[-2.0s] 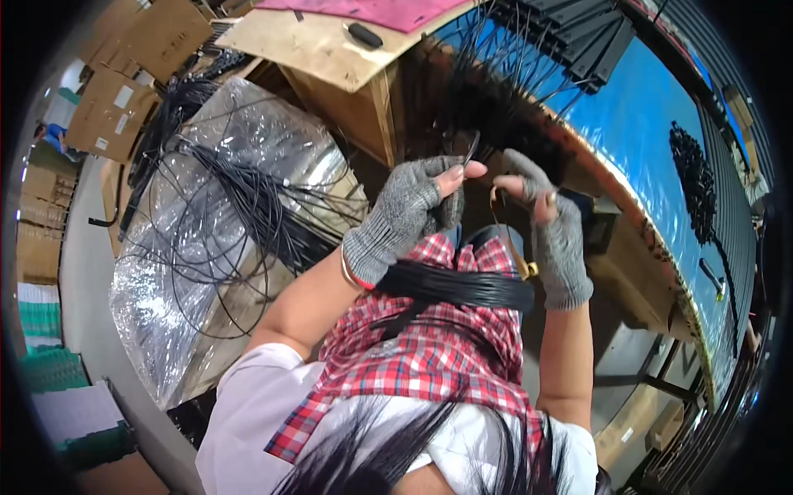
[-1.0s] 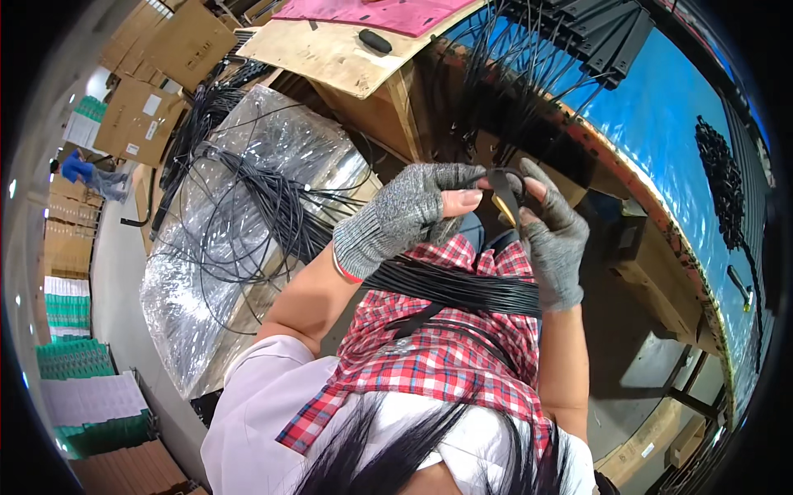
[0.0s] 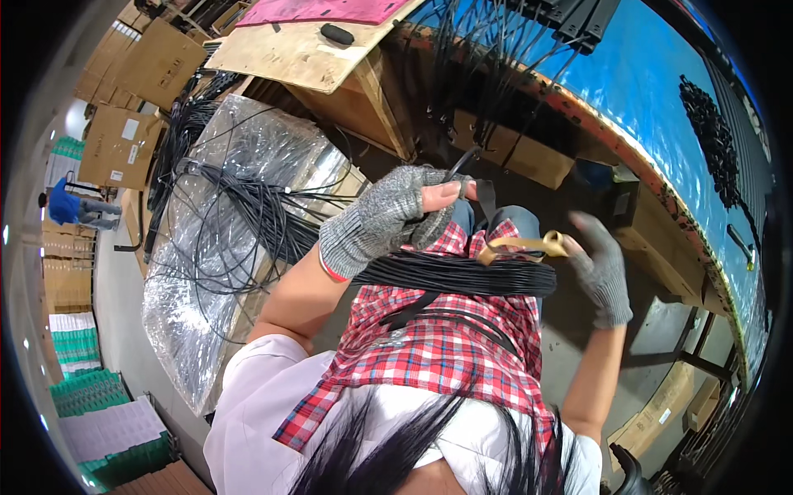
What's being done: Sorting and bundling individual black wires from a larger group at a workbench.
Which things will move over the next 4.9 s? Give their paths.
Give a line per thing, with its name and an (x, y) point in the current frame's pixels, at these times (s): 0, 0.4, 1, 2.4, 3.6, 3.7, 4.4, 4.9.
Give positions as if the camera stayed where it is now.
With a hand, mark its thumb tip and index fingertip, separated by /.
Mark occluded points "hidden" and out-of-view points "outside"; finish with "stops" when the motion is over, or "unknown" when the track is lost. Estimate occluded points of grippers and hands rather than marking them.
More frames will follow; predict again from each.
black wire: (458, 166) (429, 165) (446, 172) (415, 171) (402, 181) (396, 170) (387, 174) (407, 142)
black tape strip with tan backing: (520, 245) (508, 262) (527, 235) stops
left hand: (453, 186)/(474, 197) (409, 159)/(411, 172) (418, 196)/(427, 185) (397, 182)/(399, 177) (397, 196)/(398, 194) (390, 184)/(391, 180) (384, 190)/(398, 197) (388, 177)/(383, 164)
right hand: (568, 245)/(574, 227) (492, 234)/(484, 239) (433, 207)/(427, 216) (430, 167)/(420, 149) (403, 171)/(399, 168) (396, 164)/(393, 161) (392, 172)/(393, 174) (388, 155)/(393, 150)

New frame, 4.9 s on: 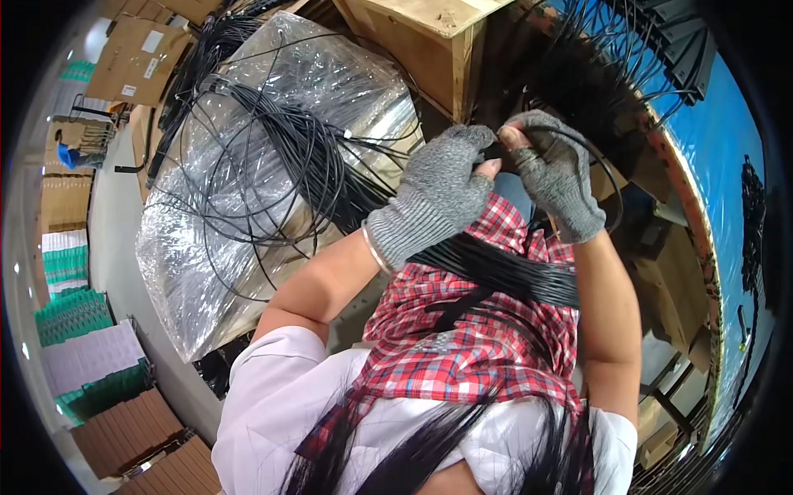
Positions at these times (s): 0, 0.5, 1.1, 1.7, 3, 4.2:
black wire: (527, 129) (492, 268) (514, 162) outside hidden hidden
black wire: hidden hidden hidden hidden (554, 239) (405, 109)
black tape strip with tan backing: (588, 251) (588, 251) (588, 251) (660, 336) hidden hidden
left hand: (494, 160)/(487, 141) (489, 284)/(483, 277) (503, 179)/(507, 184) outside (544, 254)/(538, 246) (398, 120)/(410, 135)
right hand: (503, 136)/(506, 131) (499, 271)/(504, 269) (619, 185)/(604, 202) unknown

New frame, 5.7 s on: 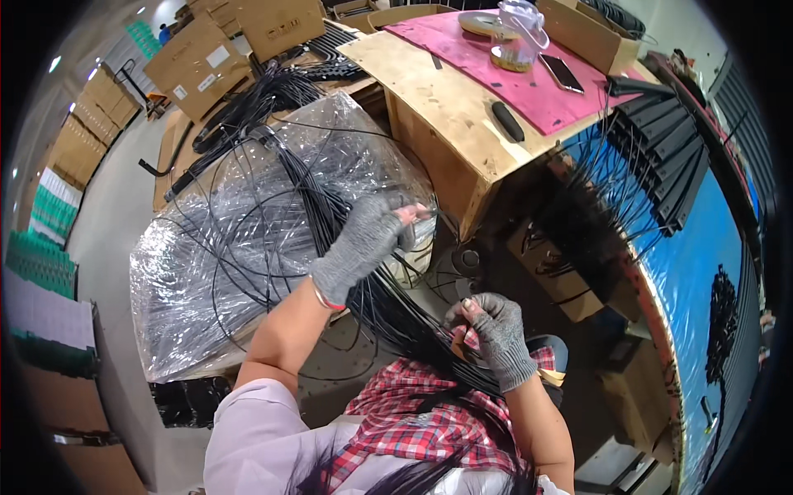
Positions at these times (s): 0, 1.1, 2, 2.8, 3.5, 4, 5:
black wire: (429, 212) (457, 259) (464, 276) (446, 267) (490, 252) (468, 247) (467, 218)
left hand: (423, 224)/(428, 218) (442, 276)/(450, 271) (428, 266)/(440, 261) (432, 253)/(442, 227) (453, 286)/(447, 283) (433, 267)/(434, 277) (445, 241)/(448, 238)
right hand: (466, 302)/(456, 315) (459, 284)/(450, 283) (443, 276)/(438, 254) (446, 262)/(441, 252) (458, 266)/(460, 286) (451, 257)/(448, 268) (527, 304)/(520, 309)

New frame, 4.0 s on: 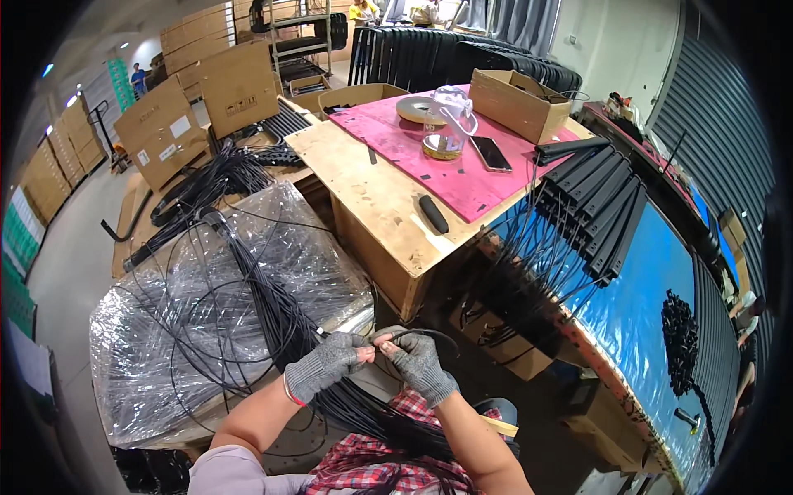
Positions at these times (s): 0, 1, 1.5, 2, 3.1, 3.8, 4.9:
black wire: (403, 333) (398, 309) (386, 257) (265, 241) hidden hidden hidden
black tape strip with tan backing: (499, 427) (499, 427) (597, 464) outside outside hidden (553, 446)
left hand: (372, 353)/(374, 361) (378, 331)/(382, 327) (366, 269)/(368, 277) (267, 217)/(272, 227) (485, 434)/(477, 427) (509, 434)/(498, 432) (541, 398)/(538, 399)
right hand: (386, 344)/(385, 352) (460, 377)/(455, 383) (698, 458)/(693, 454) (680, 492)/(684, 485) unknown

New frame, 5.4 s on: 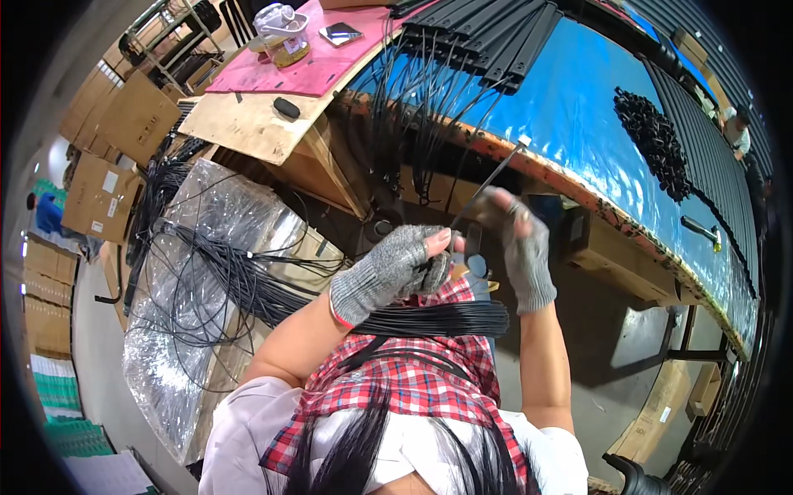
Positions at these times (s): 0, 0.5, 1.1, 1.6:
black wire: (471, 204) (503, 222) (502, 230) (491, 243)
black tape strip with tan backing: (477, 277) (485, 244) (477, 265) (463, 291)
left hand: (448, 232)/(463, 249) (461, 243)/(454, 247) (433, 256)/(438, 255) (444, 254)/(454, 250)
right hand: (508, 203)/(489, 198) (487, 240)/(476, 243) (473, 245)/(466, 241) (467, 270)/(463, 281)

